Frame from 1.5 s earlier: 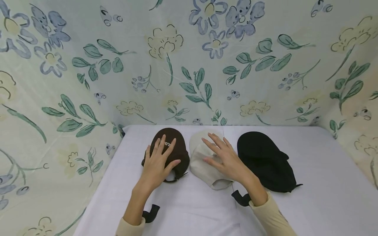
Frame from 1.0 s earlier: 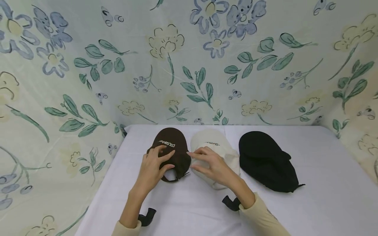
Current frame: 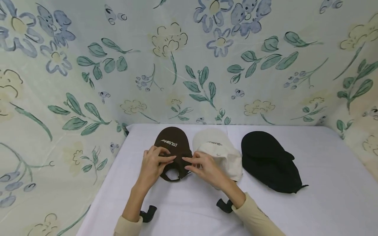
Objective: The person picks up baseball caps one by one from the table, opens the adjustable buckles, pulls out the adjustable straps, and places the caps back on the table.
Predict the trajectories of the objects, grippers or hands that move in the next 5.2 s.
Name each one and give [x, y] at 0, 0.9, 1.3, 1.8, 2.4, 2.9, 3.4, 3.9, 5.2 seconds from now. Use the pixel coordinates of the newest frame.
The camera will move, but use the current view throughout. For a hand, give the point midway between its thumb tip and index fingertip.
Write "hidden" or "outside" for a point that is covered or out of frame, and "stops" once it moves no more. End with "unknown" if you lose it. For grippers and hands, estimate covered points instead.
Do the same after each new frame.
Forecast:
dark brown baseball cap: [171, 155] [173, 159] [175, 165] [176, 172] [176, 175] [178, 175] [179, 174] [179, 170] [178, 145]
left hand: [177, 160] [177, 154] [180, 153] [183, 154] [183, 154] [184, 154] [184, 151] [184, 148] [192, 161]
right hand: [186, 165] [185, 159] [188, 159] [190, 161] [191, 161] [193, 159] [194, 156] [195, 150] [199, 128]

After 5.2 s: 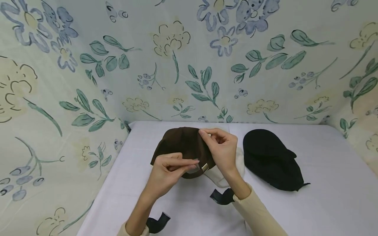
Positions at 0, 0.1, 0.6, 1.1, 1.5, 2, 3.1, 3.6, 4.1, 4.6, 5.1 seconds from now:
dark brown baseball cap: [182, 150] [183, 150] [184, 152] [184, 153] [185, 151] [181, 146] [177, 149] [177, 149] [176, 150] [171, 155] [170, 157]
left hand: [198, 167] [199, 169] [200, 177] [198, 177] [198, 170] [192, 159] [183, 156] [181, 155] [186, 157] [192, 160] [195, 162]
right hand: [204, 132] [205, 132] [207, 133] [208, 136] [210, 136] [211, 134] [200, 153] [204, 152] [204, 151] [200, 157] [199, 159]

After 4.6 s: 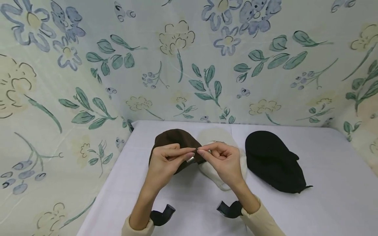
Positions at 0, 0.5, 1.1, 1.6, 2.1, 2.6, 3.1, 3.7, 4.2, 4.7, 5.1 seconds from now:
left hand: [196, 155] [199, 157] [199, 156] [197, 154] [193, 152] [194, 154] [193, 154] [193, 154] [194, 154] [192, 153] [189, 151]
right hand: [204, 153] [203, 154] [206, 154] [203, 155] [198, 161] stops

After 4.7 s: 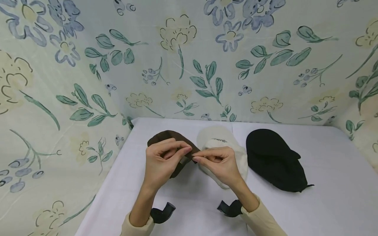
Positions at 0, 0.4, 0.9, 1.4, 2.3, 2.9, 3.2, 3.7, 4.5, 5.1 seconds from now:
dark brown baseball cap: [171, 152] [172, 151] [173, 165] [174, 162] [179, 158] [185, 159] [186, 158] [193, 158] [199, 160] [200, 160]
left hand: [193, 151] [191, 150] [184, 148] [168, 142] [175, 145] [178, 145] [177, 144] [185, 144] [197, 144] [197, 143]
right hand: [198, 160] [198, 160] [197, 161] [194, 164] [200, 159] [205, 156] [206, 154] [213, 148] [216, 144] [215, 145]

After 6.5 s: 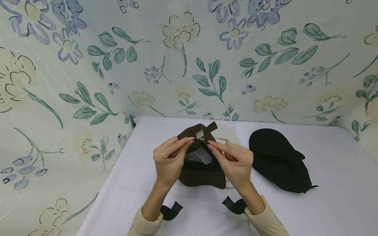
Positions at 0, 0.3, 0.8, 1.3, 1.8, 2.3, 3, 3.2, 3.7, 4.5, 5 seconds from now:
dark brown baseball cap: [200, 157] [200, 157] [201, 157] [202, 157] [204, 159] [205, 160] [206, 160] stops
left hand: [195, 141] [196, 143] [199, 145] [200, 146] [202, 148] [203, 148] [205, 148] [205, 148] [205, 149] [206, 150] [207, 152]
right hand: [213, 146] [214, 148] [213, 150] [213, 150] [215, 150] [216, 151] [217, 149] [219, 147] [222, 145] stops

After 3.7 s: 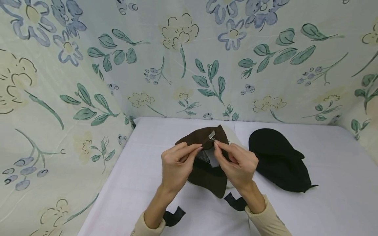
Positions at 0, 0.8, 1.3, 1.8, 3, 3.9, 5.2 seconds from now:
right hand: [220, 145] [220, 145] [222, 144] [227, 141] [228, 140] [230, 139] [226, 142]

